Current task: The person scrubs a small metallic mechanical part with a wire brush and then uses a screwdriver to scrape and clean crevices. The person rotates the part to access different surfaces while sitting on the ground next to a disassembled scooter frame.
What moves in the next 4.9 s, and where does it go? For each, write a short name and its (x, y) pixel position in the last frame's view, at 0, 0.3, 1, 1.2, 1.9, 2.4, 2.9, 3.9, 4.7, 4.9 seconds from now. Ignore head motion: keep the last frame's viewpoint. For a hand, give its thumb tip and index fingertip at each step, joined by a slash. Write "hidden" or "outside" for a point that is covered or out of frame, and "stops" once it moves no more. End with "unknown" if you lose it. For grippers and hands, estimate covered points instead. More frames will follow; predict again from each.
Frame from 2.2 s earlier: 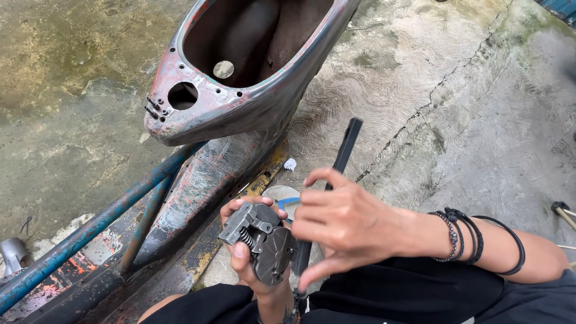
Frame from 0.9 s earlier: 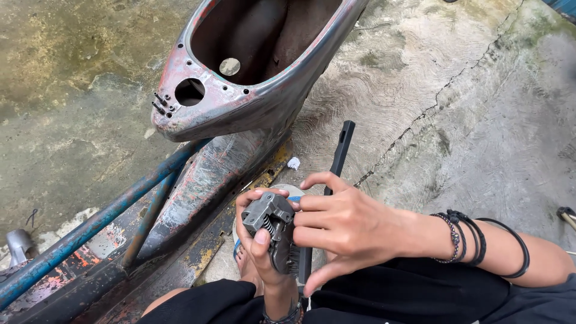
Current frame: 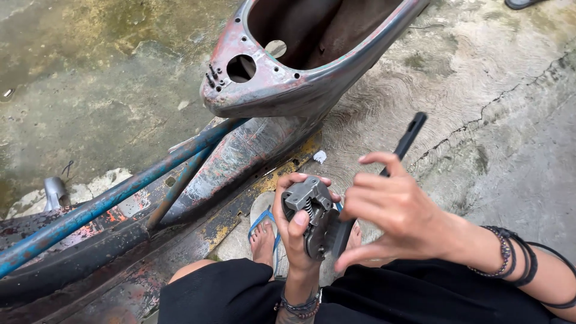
gray metal mechanical part with spring: (311, 214) (312, 214) (321, 222) (322, 222) (318, 208) (312, 213) (325, 225) (258, 204) (220, 189) (226, 185)
black wire brush: (375, 185) (373, 198) (411, 172) (395, 198) (403, 221) (406, 224) (412, 202) (326, 98) (244, 68) (244, 68)
left hand: (304, 213)/(305, 183) (307, 216)/(310, 183) (318, 224)/(320, 188) (322, 223)/(323, 186) (296, 193)/(315, 170) (290, 199)/(307, 175) (310, 216)/(326, 186) (232, 198)/(244, 170) (195, 186)/(210, 162) (201, 181)/(213, 157)
right hand: (332, 268)/(351, 219) (329, 282)/(351, 233) (340, 260)/(368, 211) (333, 287)/(362, 238) (373, 305)/(348, 205) (353, 295)/(330, 221) (387, 218)/(390, 190) (302, 81)/(317, 76) unknown

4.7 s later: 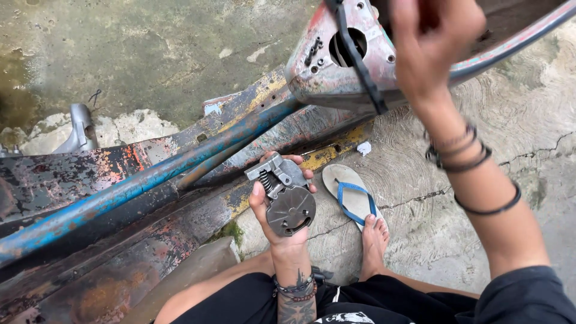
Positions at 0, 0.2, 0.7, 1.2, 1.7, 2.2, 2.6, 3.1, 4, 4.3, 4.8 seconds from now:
gray metal mechanical part with spring: (284, 193) (285, 183) (294, 173) (295, 176) (330, 187) (394, 248) (395, 281) (383, 282) (379, 278) (377, 277) (383, 276)
thin metal screwdriver: hidden hidden hidden hidden hidden (564, 226) outside outside (505, 322) (510, 319) (504, 323)
left hand: (258, 184)/(275, 156) (260, 174)/(275, 147) (269, 161)/(293, 143) (274, 163)/(290, 145) (309, 172)/(329, 150) (380, 235)/(398, 198) (384, 271)/(396, 223) (364, 279)/(379, 229) (377, 291)/(376, 233) (380, 297)/(372, 234) (398, 296)/(389, 236)

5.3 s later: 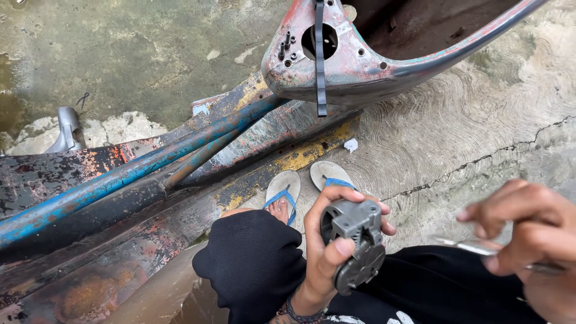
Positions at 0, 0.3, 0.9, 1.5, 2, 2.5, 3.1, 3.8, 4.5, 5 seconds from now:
gray metal mechanical part with spring: (356, 241) (354, 241) (352, 245) (349, 246) (345, 245) (325, 240) (350, 250) (365, 271) (353, 255) (364, 254)
thin metal screwdriver: (500, 256) (465, 240) (464, 258) (464, 261) (473, 249) (454, 251) (441, 270) (452, 278) (450, 270) (447, 261)
left hand: (352, 243)/(361, 203) (346, 238)/(359, 201) (356, 251)/(357, 205) (355, 255)/(354, 207) (356, 258)/(352, 209) (336, 255)/(330, 207) (364, 264)/(353, 216) (395, 297)/(380, 242) (376, 267)/(363, 222) (392, 266)/(375, 220)
right hand: (509, 242)/(489, 263) (441, 252)/(430, 231) (434, 250)/(418, 234) (424, 248)/(422, 223) (498, 253)/(445, 248) (456, 263)/(453, 243) (421, 269)/(403, 245) (413, 275)/(411, 289) (438, 271)/(417, 244) (403, 260)/(401, 265)

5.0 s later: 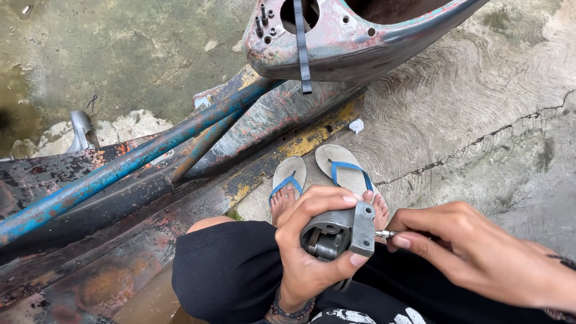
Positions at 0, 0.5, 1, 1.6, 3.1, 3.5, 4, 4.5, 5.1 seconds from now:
gray metal mechanical part with spring: (340, 238) (331, 232) (342, 238) (332, 226) (332, 230) (330, 231) (323, 223) (324, 223) (328, 221)
thin metal screwdriver: (441, 241) (432, 244) (441, 244) (440, 241) (437, 225) (436, 221) (431, 229) (424, 237) (427, 235)
left hand: (367, 248)/(353, 202) (351, 241)/(344, 198) (369, 252)/(359, 207) (356, 233)/(349, 194) (312, 220)/(350, 190) (312, 219)/(349, 190) (323, 230)/(333, 182) (340, 240)/(337, 189) (333, 227)/(342, 189)
right hand: (393, 242)/(394, 247) (386, 237)/(391, 213) (388, 245)/(395, 274) (382, 220)/(401, 230) (428, 233)/(429, 224) (413, 231)/(395, 214) (418, 233)/(400, 218) (412, 243)/(393, 219) (405, 239)/(395, 222)

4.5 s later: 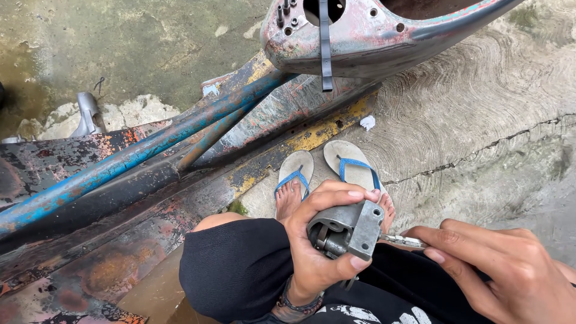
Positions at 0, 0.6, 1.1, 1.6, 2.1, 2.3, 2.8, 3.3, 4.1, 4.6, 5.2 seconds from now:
gray metal mechanical part with spring: (347, 234) (350, 232) (361, 230) (361, 225) (360, 224) (358, 226) (356, 226) (367, 225) (358, 229) (356, 233) (360, 228)
thin metal screwdriver: (445, 250) (449, 247) (460, 237) (454, 239) (454, 241) (447, 236) (448, 240) (453, 237) (466, 231) (469, 209) (461, 218)
left hand: (365, 255)/(361, 198) (357, 240)/(365, 198) (368, 232)/(374, 194) (374, 232)/(373, 193) (371, 233)/(376, 194) (367, 233)/(373, 193) (370, 228)/(371, 190) (384, 231)/(382, 194) (340, 212)/(372, 186) (338, 215)/(371, 190) (343, 208)/(374, 184)
right hand: (431, 256)/(413, 229) (424, 250)/(414, 231) (427, 229)/(407, 210) (418, 234)/(394, 210) (415, 239)/(387, 230) (416, 240)/(401, 227) (429, 238)/(411, 216) (412, 236)/(405, 244) (454, 236)/(427, 226) (487, 197)/(450, 196) (470, 204)/(440, 203)

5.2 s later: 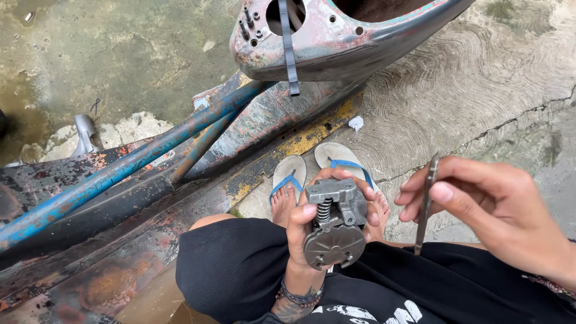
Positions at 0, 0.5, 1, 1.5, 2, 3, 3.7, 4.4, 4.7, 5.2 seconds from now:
gray metal mechanical part with spring: (335, 223) (335, 205) (353, 193) (356, 198) (368, 189) (388, 197) (383, 201) (388, 191) (382, 192) (361, 207)
thin metal screwdriver: (427, 205) (437, 211) (410, 182) (406, 184) (416, 176) (422, 175) (418, 180) (398, 165) (391, 159) (383, 166)
left hand: (316, 205)/(347, 179) (306, 195)/(327, 162) (315, 210)/(326, 165) (327, 221)/(327, 164) (335, 211)/(328, 148) (425, 257)/(342, 163) (419, 252)/(338, 170) (428, 212)/(366, 166) (420, 210)/(353, 164) (400, 222)/(318, 182)
right hand: (432, 190)/(408, 193) (412, 214)/(401, 205) (381, 237)/(371, 180) (391, 238)/(376, 177) (396, 226)/(389, 190) (432, 238)/(386, 172) (426, 236)/(391, 182) (399, 148)/(374, 176) (387, 160)/(394, 177) (386, 197)/(385, 192)

